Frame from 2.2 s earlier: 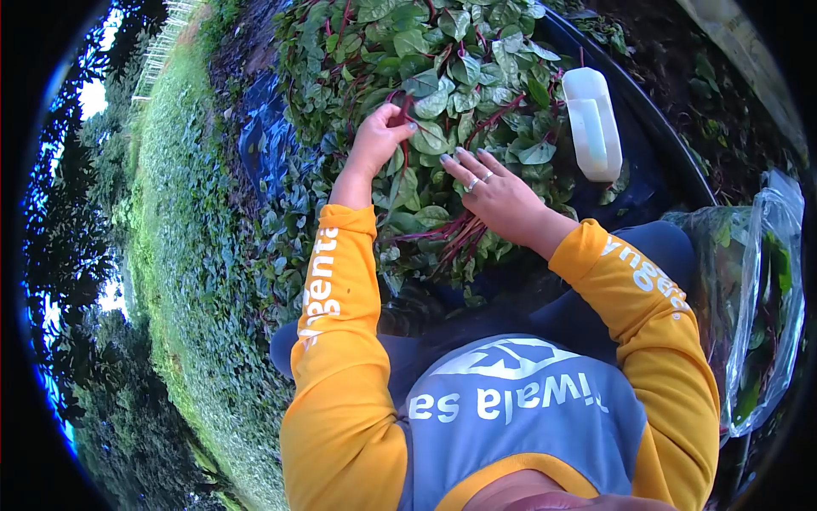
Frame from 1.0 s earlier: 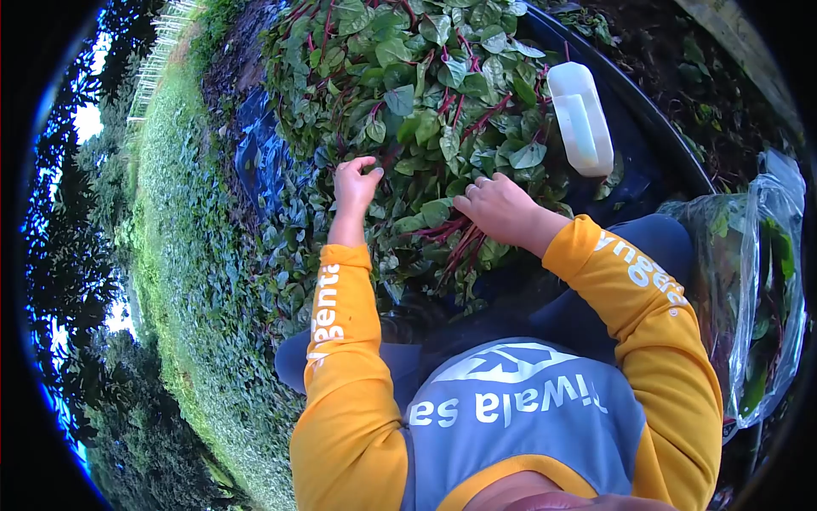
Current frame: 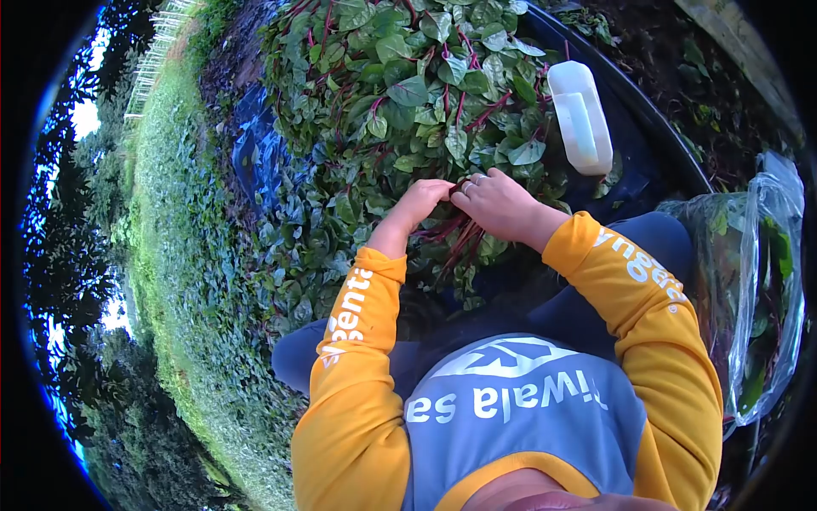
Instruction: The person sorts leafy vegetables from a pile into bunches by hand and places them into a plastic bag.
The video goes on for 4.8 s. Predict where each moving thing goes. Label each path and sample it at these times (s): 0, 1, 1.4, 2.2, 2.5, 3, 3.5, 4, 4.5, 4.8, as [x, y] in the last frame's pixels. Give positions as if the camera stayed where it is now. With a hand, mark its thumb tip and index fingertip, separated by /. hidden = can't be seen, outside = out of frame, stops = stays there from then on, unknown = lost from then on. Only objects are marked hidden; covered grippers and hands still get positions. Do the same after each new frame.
bunch of red-stemmed leafy greens: [467, 230] [470, 212] [478, 217] [469, 221] [484, 218] [463, 233] [463, 228] [454, 241] [462, 256] [472, 260]
left hand: [447, 197]/[455, 187] [476, 219]/[444, 148] [479, 132]/[476, 112] [459, 130]/[468, 117] [464, 116]/[463, 106] [415, 161]/[423, 146] [417, 189]/[409, 186] [406, 199]/[402, 213] [384, 190]/[380, 186] [471, 222]/[476, 205]
right hand: [472, 209]/[467, 201] [477, 189]/[473, 182] [487, 196]/[483, 189] [475, 199]/[475, 194] [496, 196]/[494, 190] [471, 198]/[464, 187] [481, 208]/[473, 200] [472, 217]/[468, 211] [469, 236]/[465, 230] [472, 246]/[471, 241]

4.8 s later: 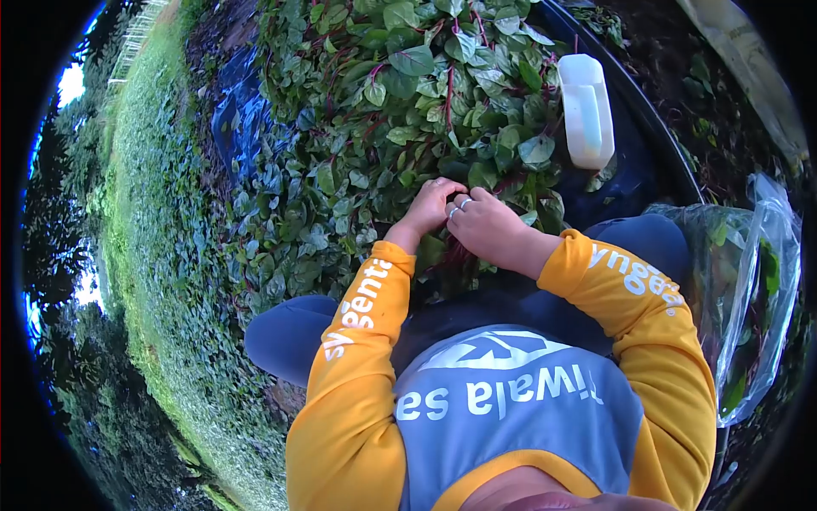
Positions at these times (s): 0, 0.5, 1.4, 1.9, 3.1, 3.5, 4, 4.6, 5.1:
bunch of red-stemmed leafy greens: [462, 243] [462, 241] [467, 210] [461, 212] [461, 208] [461, 214] [458, 208] [460, 204] [454, 237]
left hand: [462, 203]/[469, 185] [405, 174]/[416, 160] [437, 67]/[435, 56] [374, 135]/[383, 118] [404, 189]/[416, 161] [351, 152]/[335, 129] [388, 166]/[382, 155] [415, 172]/[411, 165] [379, 144]/[360, 120]
right hand: [466, 228]/[466, 222] [474, 220]/[467, 214] [480, 188]/[475, 178] [477, 181]/[473, 175] [478, 175]/[470, 167] [483, 189]/[465, 179] [481, 182]/[447, 158] [478, 181]/[463, 163] [464, 221]/[462, 212]

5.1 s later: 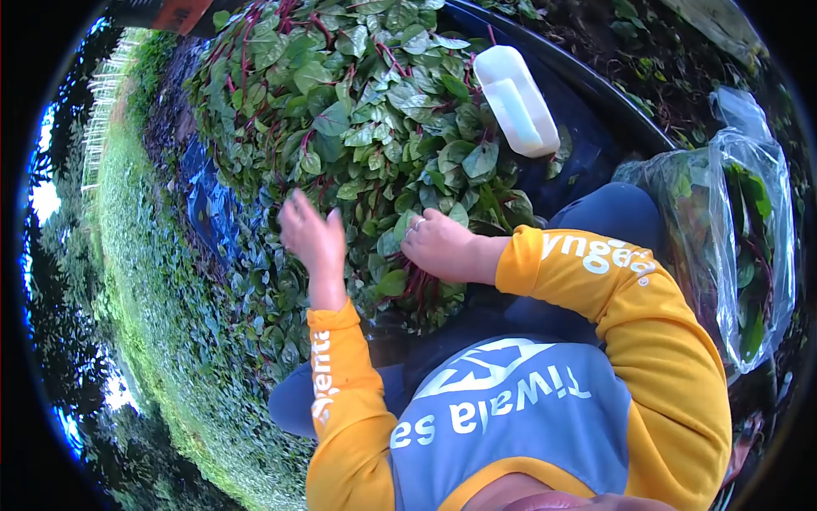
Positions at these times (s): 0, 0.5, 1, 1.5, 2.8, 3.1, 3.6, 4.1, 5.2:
bunch of red-stemmed leafy greens: [423, 273] [446, 260] [420, 273] [434, 275] [418, 275] [423, 279] [417, 269] [416, 252] [409, 284]
curved red leafy stem: hidden hidden [360, 154] [380, 145] [383, 160] [381, 150] [315, 176] [393, 229] hidden
left hand: [329, 209]/[303, 193] [474, 170]/[465, 124] [288, 153]/[279, 122] [399, 163]/[391, 165] [345, 228]/[353, 222] [388, 157]/[374, 151] [315, 179]/[311, 158] [392, 248]/[399, 236] [343, 232]/[342, 220]
right hand: [427, 256]/[423, 248] [428, 250]/[413, 239] [423, 257]/[410, 243] [434, 258]/[432, 251] [418, 253]/[413, 248] [423, 259]/[409, 256] [417, 245]/[386, 240] [422, 230]/[406, 218] [417, 262]/[404, 256]

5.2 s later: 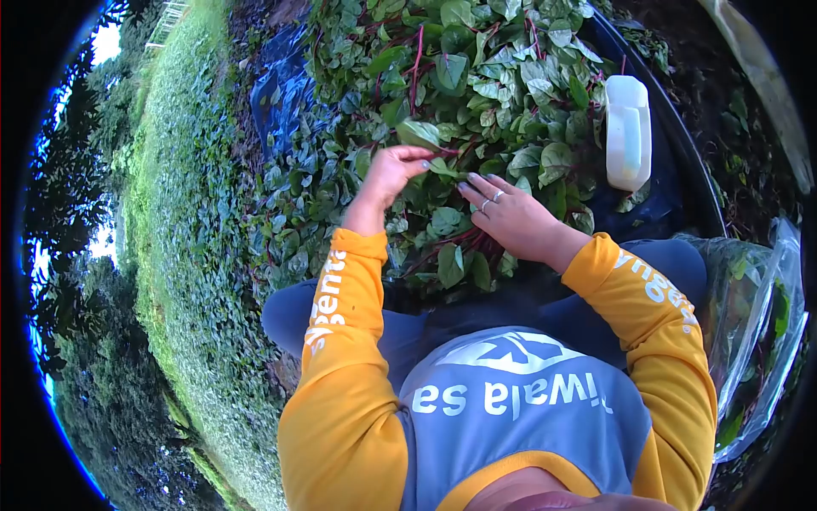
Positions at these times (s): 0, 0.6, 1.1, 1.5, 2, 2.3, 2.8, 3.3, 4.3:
bunch of red-stemmed leafy greens: [475, 240] [488, 218] [480, 220] [481, 235] [483, 258] [491, 152] [550, 93] [511, 146] [541, 206]
long red leafy stem: [416, 69] [415, 59] [464, 191] hidden hidden hidden hidden hidden hidden
left hand: [427, 165]/[431, 154] [413, 64]/[405, 61] [461, 191]/[464, 188] [468, 190]/[483, 215] [471, 173]/[476, 187] [322, 170]/[310, 173] [474, 217]/[468, 218] [326, 149]/[324, 140] [535, 223]/[554, 180]
right hand: [493, 223]/[482, 213] [505, 213]/[487, 198] [494, 202]/[479, 179] [496, 224]/[492, 217] [491, 237]/[488, 233] [551, 141]/[529, 107] [595, 91]/[617, 53] [591, 134]/[568, 95] [573, 206]/[580, 170]

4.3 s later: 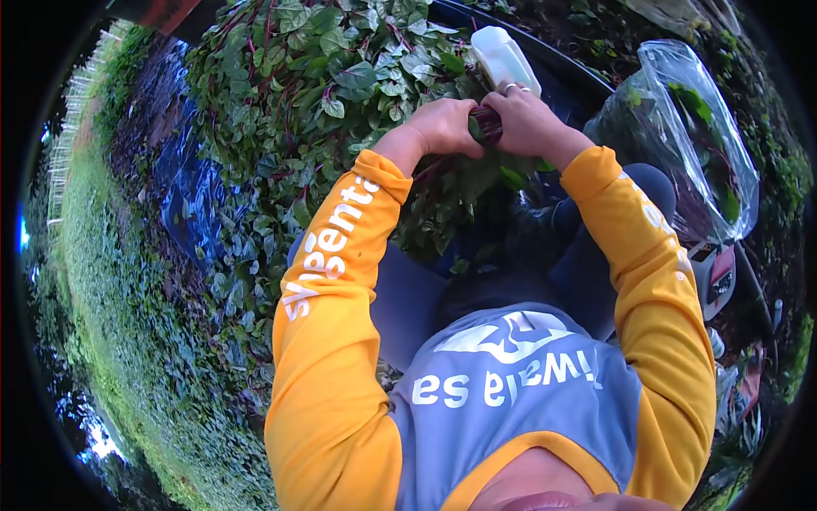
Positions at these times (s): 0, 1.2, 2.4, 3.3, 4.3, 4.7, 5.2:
bunch of red-stemmed leafy greens: [475, 143] [436, 81] [693, 57] [687, 180] [698, 192] [695, 180] [694, 169]
clear plastic bag of greens: [677, 147] [677, 147] [637, 165] [652, 154] [679, 169] [678, 169] [683, 155]
left hand: [479, 154]/[472, 120] [425, 131]/[417, 130] [641, 62]/[647, 47] [684, 66]/[710, 63] [692, 235]/[724, 202] [697, 223]/[706, 214] [510, 118]/[502, 102]
right hand: [498, 128]/[487, 101] [494, 144]/[515, 100] [724, 149]/[729, 125] [692, 230]/[707, 202] [748, 245]/[743, 261] [747, 239]/[746, 241] [541, 68]/[542, 61]

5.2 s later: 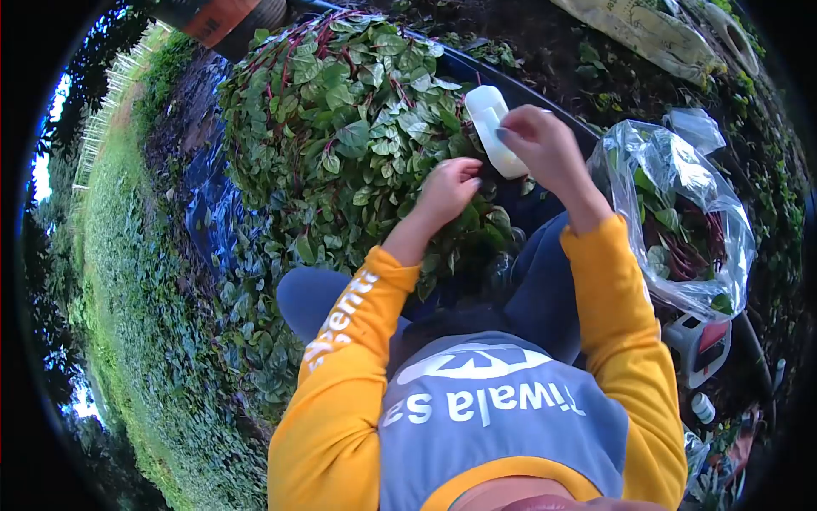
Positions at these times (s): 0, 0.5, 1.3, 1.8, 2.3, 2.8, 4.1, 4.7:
red stem with broad pale leaves: hidden hidden hidden [320, 120] [316, 126] [275, 120] [381, 170] [382, 193]
left hand: [481, 182]/[479, 165] [441, 196]/[445, 161] [315, 144]/[334, 100] [335, 177]/[313, 143] [337, 154]/[324, 147] [270, 89]/[270, 88] [375, 177]/[382, 155] [263, 265]/[246, 251]
right hand: [502, 135]/[507, 127] [456, 167]/[470, 177] [349, 92]/[357, 98] [364, 133]/[359, 133] [404, 139]/[402, 141] [401, 131]/[398, 127] [384, 179]/[380, 176] [384, 199]/[384, 202]

